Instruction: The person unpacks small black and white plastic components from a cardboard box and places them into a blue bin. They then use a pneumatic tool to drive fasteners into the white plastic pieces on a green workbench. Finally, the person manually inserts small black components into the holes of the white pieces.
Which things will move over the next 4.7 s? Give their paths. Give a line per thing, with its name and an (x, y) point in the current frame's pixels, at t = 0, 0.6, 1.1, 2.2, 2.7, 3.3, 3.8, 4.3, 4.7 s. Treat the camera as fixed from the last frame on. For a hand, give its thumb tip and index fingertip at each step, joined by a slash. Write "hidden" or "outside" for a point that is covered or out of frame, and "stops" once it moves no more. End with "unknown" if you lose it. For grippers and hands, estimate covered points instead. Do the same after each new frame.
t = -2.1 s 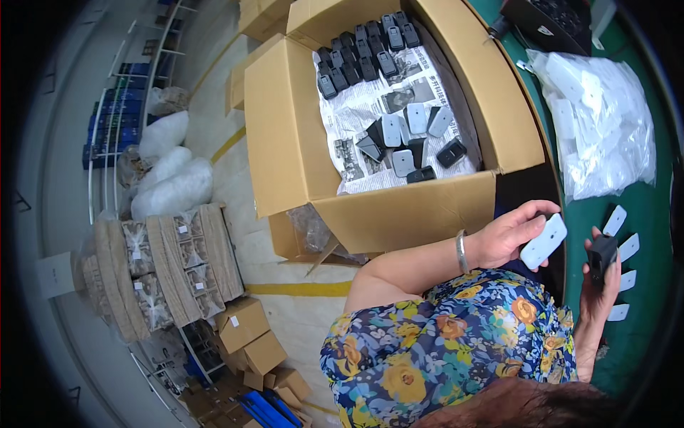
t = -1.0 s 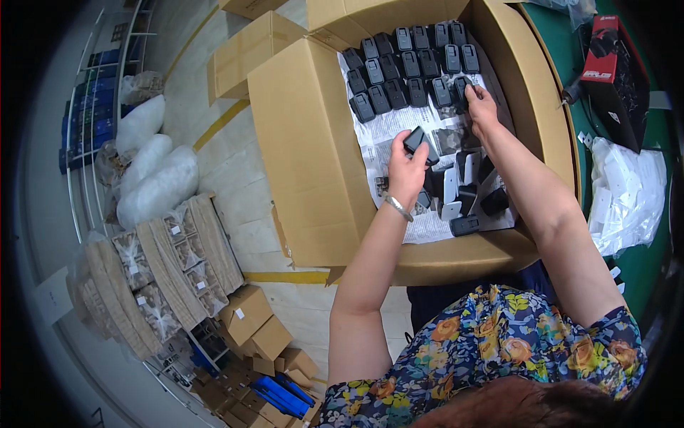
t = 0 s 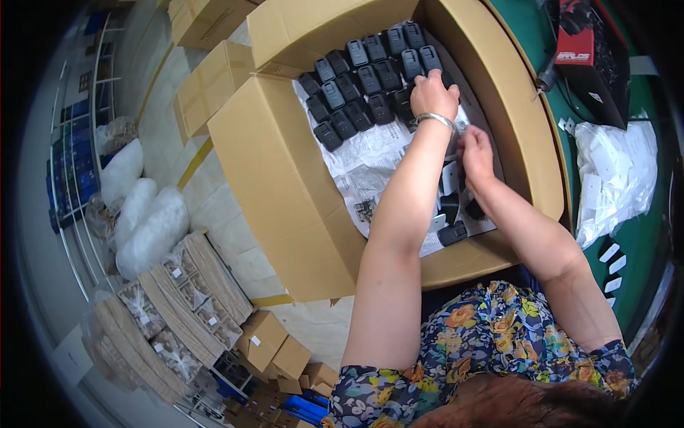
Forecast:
black and white plastic housing: hidden (447, 175) (430, 145) (334, 150) (342, 159) stops
black and white plastic housing: hidden hidden hidden (422, 193) (392, 157) (357, 149) stops
black and white plastic housing: hidden hidden hidden (407, 197) (407, 197) (410, 198) (388, 159) (379, 145) (378, 143)
left hand: (454, 88)/(436, 75) (451, 86)/(426, 73) (429, 158)/(417, 134) (356, 156)/(321, 145) (395, 173)/(375, 153) (373, 158)/(340, 150) (383, 180)/(374, 173) (414, 212)/(391, 195) (414, 217)/(396, 200)
right hand: (466, 128)/(463, 127) (448, 182)/(456, 155) (436, 145)/(434, 134) (418, 206)/(425, 170) (391, 153)/(392, 144) (414, 208)/(405, 179) (392, 162)/(393, 138) (385, 142)/(387, 122) (428, 198)/(433, 168)

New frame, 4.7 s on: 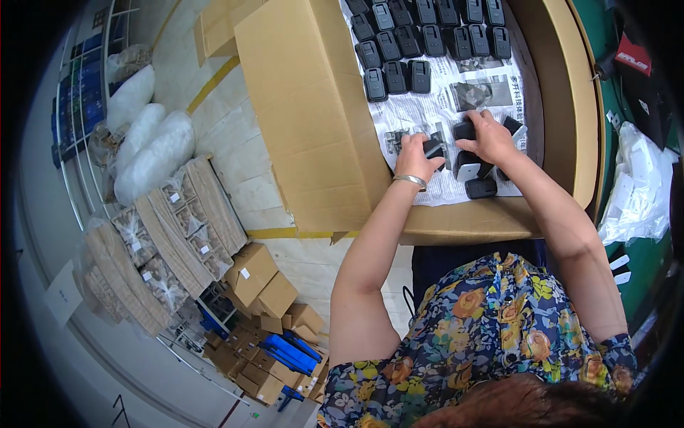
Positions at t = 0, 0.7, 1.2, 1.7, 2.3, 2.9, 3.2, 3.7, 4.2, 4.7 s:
black and white plastic housing: (465, 131) (445, 74) hidden hidden (444, 74) stops
black and white plastic housing: (433, 150) (429, 121) (479, 78) (476, 76) (467, 68) (469, 66) (469, 64) (466, 76) stops
black and white plastic housing: hidden hidden (510, 128) (508, 130) (506, 91) (502, 77) (487, 77) stops
black and white plastic housing: (486, 159) (486, 159) (486, 159) (486, 159) (486, 159) (486, 159) (486, 159) (487, 156) (497, 126) (503, 107)
black and white plastic housing: (467, 167) (467, 167) (467, 167) (467, 167) (467, 167) (467, 167) (467, 167) (465, 155) (462, 143) (451, 111)
left hand: (441, 162)/(425, 141) (438, 130)/(425, 110) (476, 87)/(471, 55) (472, 76)/(471, 57) (466, 175)/(467, 158) (485, 69)/(463, 58) (475, 71)/(457, 58) (470, 177)/(471, 152) (470, 158)/(460, 136) (455, 115)/(446, 94)
right hand: (460, 145)/(470, 117) (450, 74)/(451, 53) (489, 168)/(487, 140) (499, 140)/(504, 121) (494, 94)/(506, 79) (492, 76)/(504, 59) (485, 72)/(488, 57) (483, 154)/(493, 142) (504, 139)/(501, 113) (492, 116)/(518, 100)

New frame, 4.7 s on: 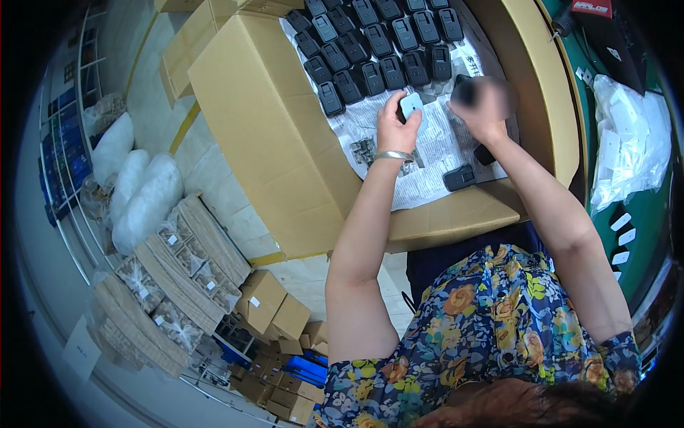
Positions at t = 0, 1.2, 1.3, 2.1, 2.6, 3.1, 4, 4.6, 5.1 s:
black and white plastic housing: (465, 91) (461, 58) stops
black and white plastic housing: (410, 108) (494, 82) (495, 66) (487, 59) stops
black and white plastic housing: (460, 179) (460, 179) (460, 179) (465, 176) (370, 124) (350, 119) stops
black and white plastic housing: (484, 154) (484, 154) (484, 154) (481, 152) (484, 150) (475, 148) (390, 130) (372, 114) (354, 123)
left hand: (416, 111)/(402, 92) (491, 78)/(478, 60) (496, 70)/(483, 51) (463, 190)/(462, 166) (380, 126)/(352, 111) (365, 122)/(340, 125) (385, 135)/(385, 133) (373, 125)/(387, 135) (557, 181)/(561, 164)
right hand: (455, 103)/(480, 80) (487, 91)/(491, 86) (488, 90)/(491, 88) (487, 156)/(480, 142) (498, 150)/(490, 134) (485, 159)/(485, 142) (411, 137)/(406, 112) (396, 135)/(389, 118) (583, 226)/(585, 220)

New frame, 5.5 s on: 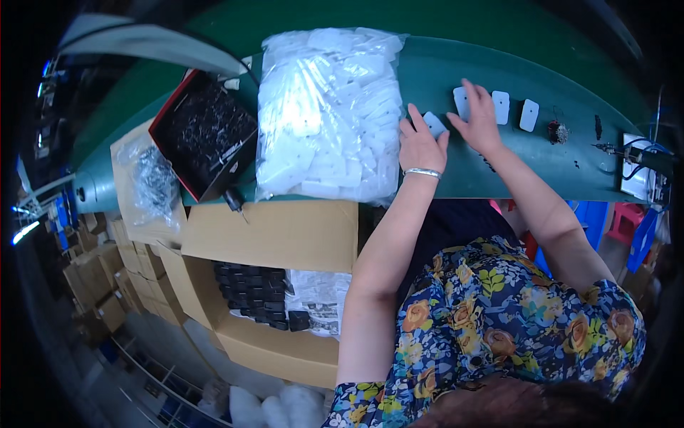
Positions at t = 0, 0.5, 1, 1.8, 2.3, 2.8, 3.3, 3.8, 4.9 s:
black and white plastic housing: (433, 125) (402, 254) (299, 318) (295, 302) stops
black and white plastic housing: (462, 102) (423, 197) (302, 310) (297, 290) (291, 296) hidden hidden hidden (290, 304)
black and white plastic housing: (499, 107) (499, 107) (499, 107) (499, 107) (499, 107) (499, 107) (512, 92) (522, 80) (310, 309)
black and white plastic housing: (528, 114) (528, 114) (528, 114) (528, 114) (528, 114) (528, 114) (545, 121) (545, 90) (305, 291)
left hand: (446, 138)/(411, 110) (405, 259)/(391, 237) (308, 307)/(301, 309) (309, 294)/(295, 297) (307, 297)/(291, 303) (418, 225)/(407, 207) (526, 126)/(516, 113) (535, 105)/(521, 82) (310, 302)/(305, 296)
right hand: (455, 115)/(466, 82) (416, 185)/(407, 160) (298, 306)/(300, 298) (304, 286)/(291, 273) (305, 293)/(296, 279) (489, 151)/(493, 134) (534, 126)/(543, 106) (542, 105)/(547, 79) (297, 279)/(305, 277)

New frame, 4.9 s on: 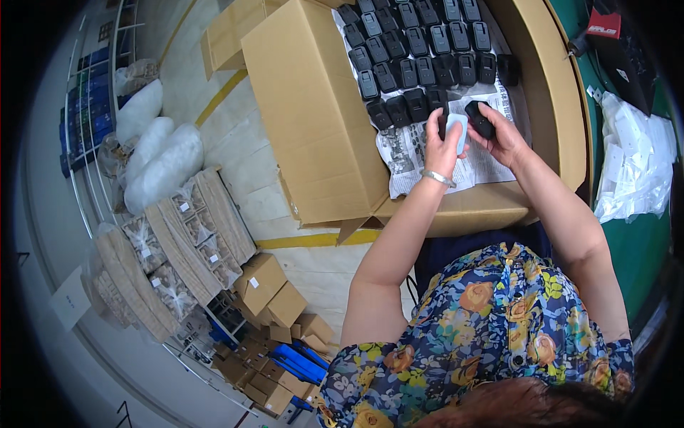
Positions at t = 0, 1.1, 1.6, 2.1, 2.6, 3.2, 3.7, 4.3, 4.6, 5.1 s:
black and white plastic housing: (453, 131) (457, 96) (466, 99) (466, 99) (466, 99) (466, 99) hidden hidden hidden hidden
black and white plastic housing: (480, 120) (477, 97) (480, 101) (487, 96) (487, 96) (487, 96) hidden hidden hidden hidden
black and white plastic housing: hidden hidden hidden hidden hidden hidden hidden (546, 369) (546, 369) (541, 346)
left hand: (456, 126)/(442, 112) (461, 109)/(445, 90) (403, 154)/(398, 146) (422, 239)/(414, 209) (417, 246)/(411, 213) (454, 225)/(457, 204) (559, 260)/(578, 251) (570, 295)/(576, 299) (582, 315)/(590, 327) (579, 378)/(581, 379)
right hand: (482, 103)/(473, 109) (477, 100)/(485, 89) (486, 104)/(494, 95) (444, 203)/(432, 195) (449, 208)/(440, 201) (535, 245)/(535, 230) (565, 292)/(568, 280) (541, 306)/(542, 305) (520, 335)/(518, 338) (532, 325)/(527, 331)

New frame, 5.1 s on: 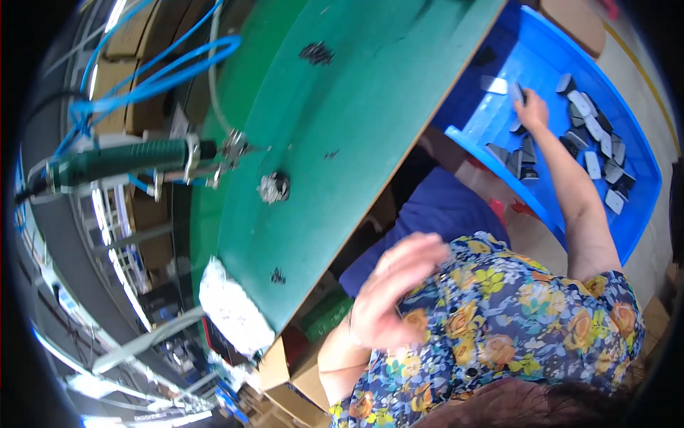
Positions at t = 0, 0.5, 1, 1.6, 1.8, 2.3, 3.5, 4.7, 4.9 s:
black and white plastic housing: (519, 95) (504, 114) (308, 238) (309, 212) stops
black and white plastic housing: hidden hidden hidden hidden hidden hidden (595, 154) (616, 175) (604, 173)
left hand: (432, 325)/(437, 272) (300, 387)/(305, 373) (271, 426)/outside (259, 413)/(289, 412) (264, 321)/(298, 267) (276, 240)/(309, 216) (374, 275)/(375, 264) (457, 235)/(461, 225) (479, 192)/(479, 184)
right hand: (517, 101)/(526, 91) (533, 106)/(526, 86) (330, 212)/(329, 197) (479, 222)/(472, 218) (525, 230)/(526, 220) (472, 237)/(474, 228) (492, 246)/(493, 242) (614, 167)/(629, 165) (598, 170)/(615, 164)

